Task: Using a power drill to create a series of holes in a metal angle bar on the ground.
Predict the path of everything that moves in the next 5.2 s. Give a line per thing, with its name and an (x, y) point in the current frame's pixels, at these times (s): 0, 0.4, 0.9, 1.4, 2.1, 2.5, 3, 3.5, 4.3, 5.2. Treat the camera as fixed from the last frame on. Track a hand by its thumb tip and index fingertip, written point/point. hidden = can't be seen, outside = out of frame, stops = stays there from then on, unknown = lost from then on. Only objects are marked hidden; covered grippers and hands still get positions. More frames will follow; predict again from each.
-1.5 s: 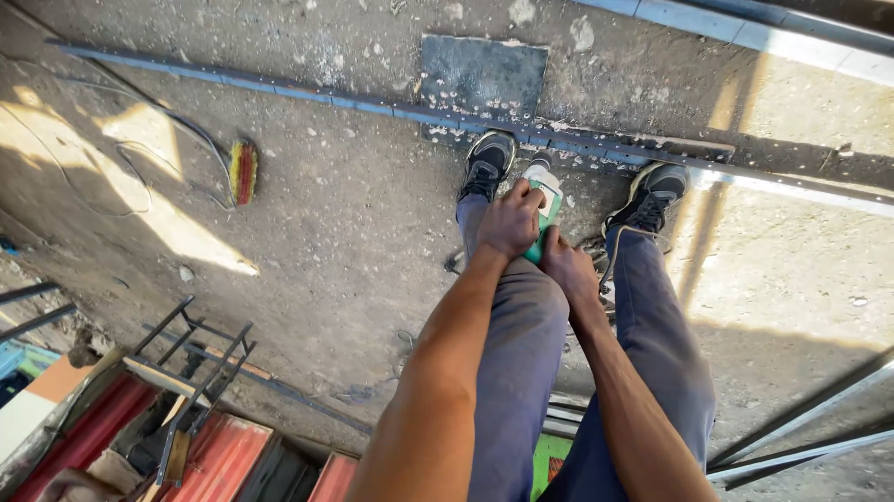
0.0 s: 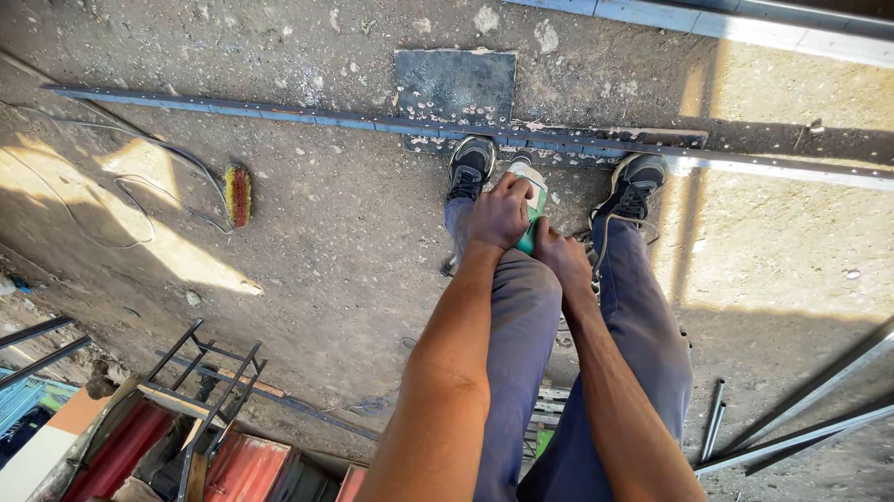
green and white power drill: (528, 204) (528, 203) (526, 203) (527, 203) (529, 204) (530, 205) (528, 205) (509, 214) (513, 259) (485, 215)
left hand: (524, 196)/(528, 199) (525, 198)/(528, 199) (524, 197)/(528, 199) (525, 194)/(529, 195) (526, 194)/(530, 195) (528, 195)/(532, 195) (524, 192)/(528, 192) (507, 212)/(510, 210) (513, 225)/(527, 234) (481, 185)/(488, 189)
right hand: (538, 250)/(543, 234) (539, 251)/(543, 234) (540, 250)/(541, 235) (539, 246)/(542, 230) (543, 244)/(545, 230) (546, 245)/(546, 231) (550, 239)/(548, 224) (513, 278)/(532, 249) (509, 312)/(535, 287) (481, 259)/(499, 236)

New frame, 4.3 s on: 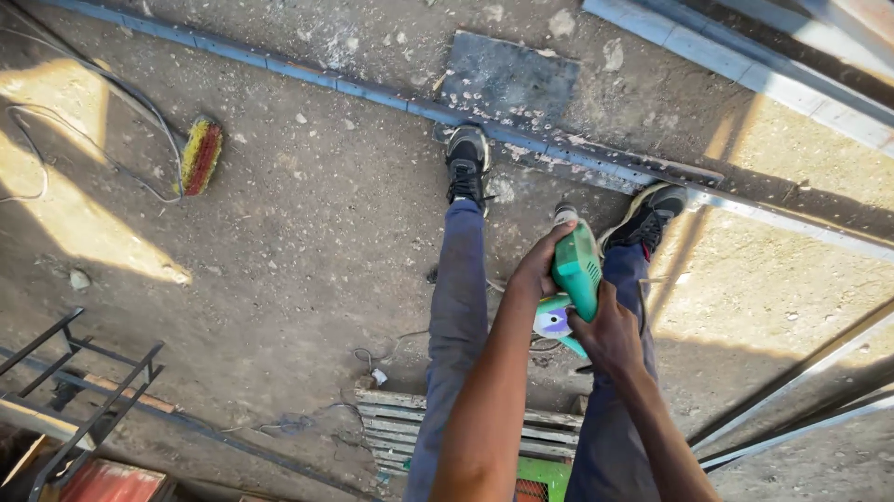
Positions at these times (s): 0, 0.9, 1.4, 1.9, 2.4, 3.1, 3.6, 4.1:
green and white power drill: (576, 261) (539, 213) (539, 213) (537, 207) (547, 207) (544, 207) (544, 206) (550, 198)
left hand: (581, 225)/(587, 238) (546, 179)/(534, 189) (546, 177)/(539, 186) (526, 183)/(516, 180) (554, 202)/(545, 185) (546, 197)/(551, 186) (544, 198)/(547, 189) (555, 186)/(553, 177)
right hand: (570, 316)/(597, 292) (533, 258)/(556, 236) (532, 260)/(554, 237) (532, 262)/(552, 238) (543, 264)/(563, 238) (539, 262)/(560, 233) (532, 260)/(554, 235) (542, 250)/(562, 234)

